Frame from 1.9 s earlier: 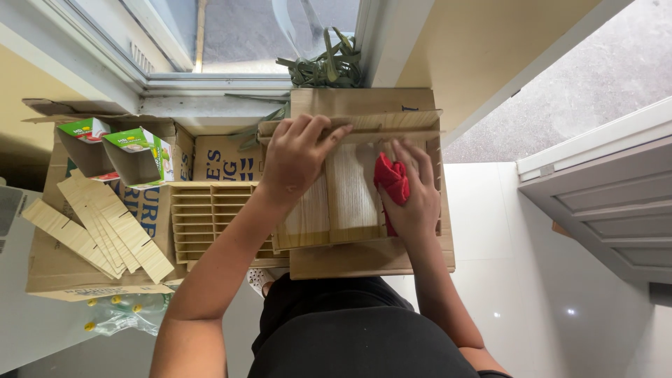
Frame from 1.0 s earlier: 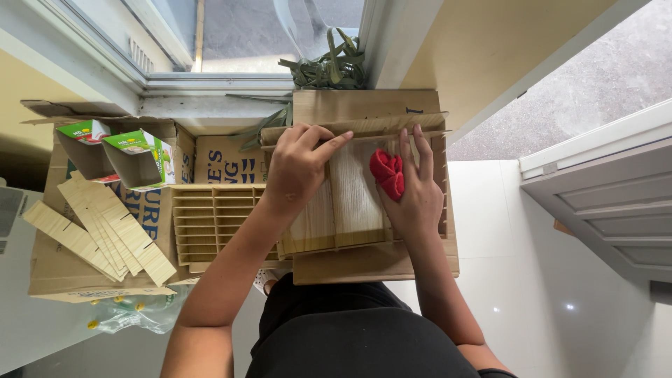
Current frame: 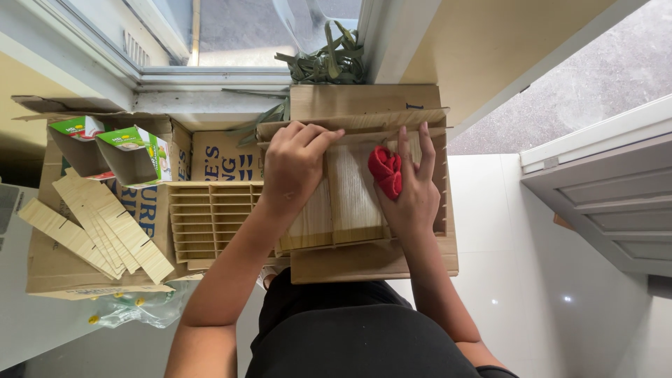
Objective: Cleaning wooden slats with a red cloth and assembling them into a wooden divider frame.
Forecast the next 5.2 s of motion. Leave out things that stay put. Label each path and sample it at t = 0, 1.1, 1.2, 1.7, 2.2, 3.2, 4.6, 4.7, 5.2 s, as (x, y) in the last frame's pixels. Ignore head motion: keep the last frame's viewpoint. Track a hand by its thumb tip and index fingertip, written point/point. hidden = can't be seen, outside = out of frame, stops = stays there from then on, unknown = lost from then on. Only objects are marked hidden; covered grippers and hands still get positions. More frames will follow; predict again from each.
red cloth: (385, 172) (383, 173) (382, 174) (273, 244) (137, 238) (137, 279) outside outside outside
notched wooden slat: (356, 134) (356, 138) (356, 139) (394, 128) stops
notched wooden slat: (128, 230) (128, 230) (128, 230) (128, 230) (130, 227) (144, 239) (478, 346) (473, 305) outside
left hand: (320, 139)/(338, 132) (310, 155)/(327, 137) (298, 162)/(318, 137) (204, 227)/(200, 213) (145, 255)/(120, 252) (114, 236)/(137, 226) (450, 329)/(441, 333) (454, 312)/(445, 325) outside
right hand: (375, 180)/(405, 129) (376, 183)/(396, 134) (375, 190)/(395, 136) (261, 245)/(273, 211) (125, 242)/(135, 218) (128, 285)/(129, 260) outside outside outside

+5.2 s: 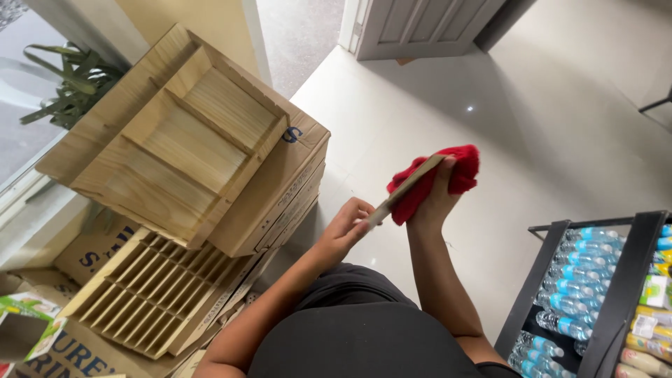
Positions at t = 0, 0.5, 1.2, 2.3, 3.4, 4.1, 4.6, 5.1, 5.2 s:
red cloth: (433, 184) (331, 243) (243, 274) (238, 105) (224, 130) (219, 98) (143, 276) outside outside
notched wooden slat: (399, 194) (286, 168) (147, 253) (159, 133) (164, 138) (165, 152) stops
left hand: (367, 217)/(374, 215) (288, 203)/(286, 192) (169, 280)/(185, 236) (133, 162)/(124, 143) (125, 170)/(134, 132) (152, 204)/(105, 181) (109, 350)/(93, 350) outside outside
right hand: (449, 162)/(428, 160) (315, 246)/(309, 226) (234, 310)/(216, 254) (223, 115)/(211, 71) (233, 149)/(183, 99) (210, 120)/(185, 88) (132, 276)/(121, 242) outside outside

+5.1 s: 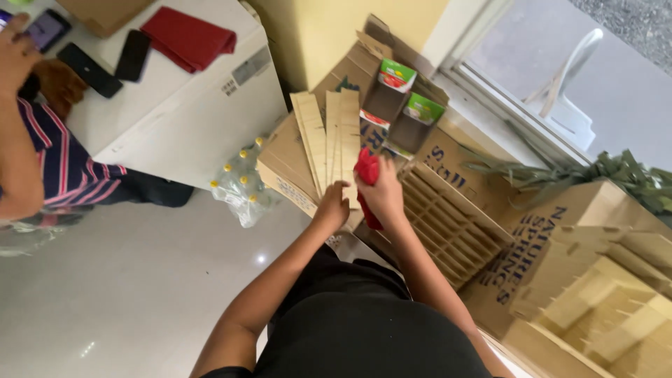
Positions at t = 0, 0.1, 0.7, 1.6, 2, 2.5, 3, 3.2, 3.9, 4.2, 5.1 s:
red cloth: (366, 176) (346, 182) (352, 174) (419, 244) (455, 278) (495, 275) (494, 260) (536, 287) (490, 302) (499, 323) outside
notched wooden slat: (350, 142) (347, 139) (344, 140) (433, 179) (461, 198) (421, 202) (461, 234) (465, 245) (504, 259) (517, 264) (636, 320)
left hand: (346, 197)/(349, 186) (338, 196)/(337, 181) (337, 185)/(332, 175) (434, 196)/(447, 186) (459, 216)/(466, 220) (432, 203)/(444, 201) (448, 248)/(456, 247) (453, 245)/(463, 238) (493, 273)/(497, 269) (520, 293)/(529, 286) (653, 312)/outside
right hand: (358, 175)/(378, 158) (336, 186)/(359, 168) (343, 183)/(365, 170) (402, 242)/(431, 214) (450, 261)/(462, 259) (485, 276)/(493, 256) (495, 244)/(509, 239) (546, 269)/(561, 248) (490, 277)/(515, 278) (497, 298)/(514, 294) outside

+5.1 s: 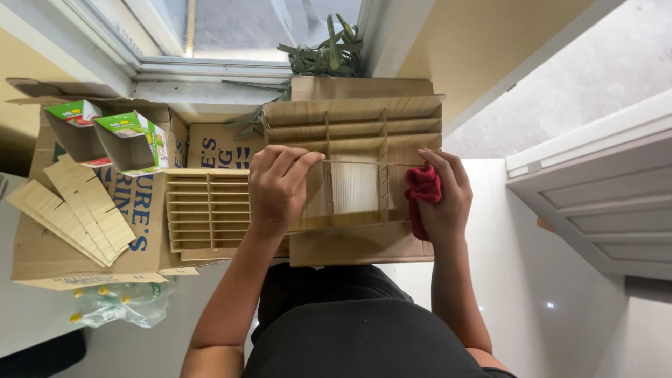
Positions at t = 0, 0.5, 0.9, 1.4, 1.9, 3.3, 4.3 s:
red cloth: (423, 193) (410, 169) (413, 166) (407, 169) (409, 175) (468, 195) (418, 189)
notched wooden slat: (352, 163) (354, 154) (357, 155) (369, 154) (371, 155) (370, 156) (371, 162)
left hand: (303, 161)/(318, 156) (305, 155)/(312, 150) (297, 160)/(317, 146) (340, 157)/(351, 147) (341, 155)/(349, 152) (344, 155)/(351, 152) (323, 164)/(332, 161)
right hand: (415, 180)/(422, 152) (405, 168)/(406, 143) (410, 162)/(413, 145) (406, 167)/(411, 146) (405, 174)/(415, 149) (455, 183)/(462, 158) (410, 196)/(418, 156)

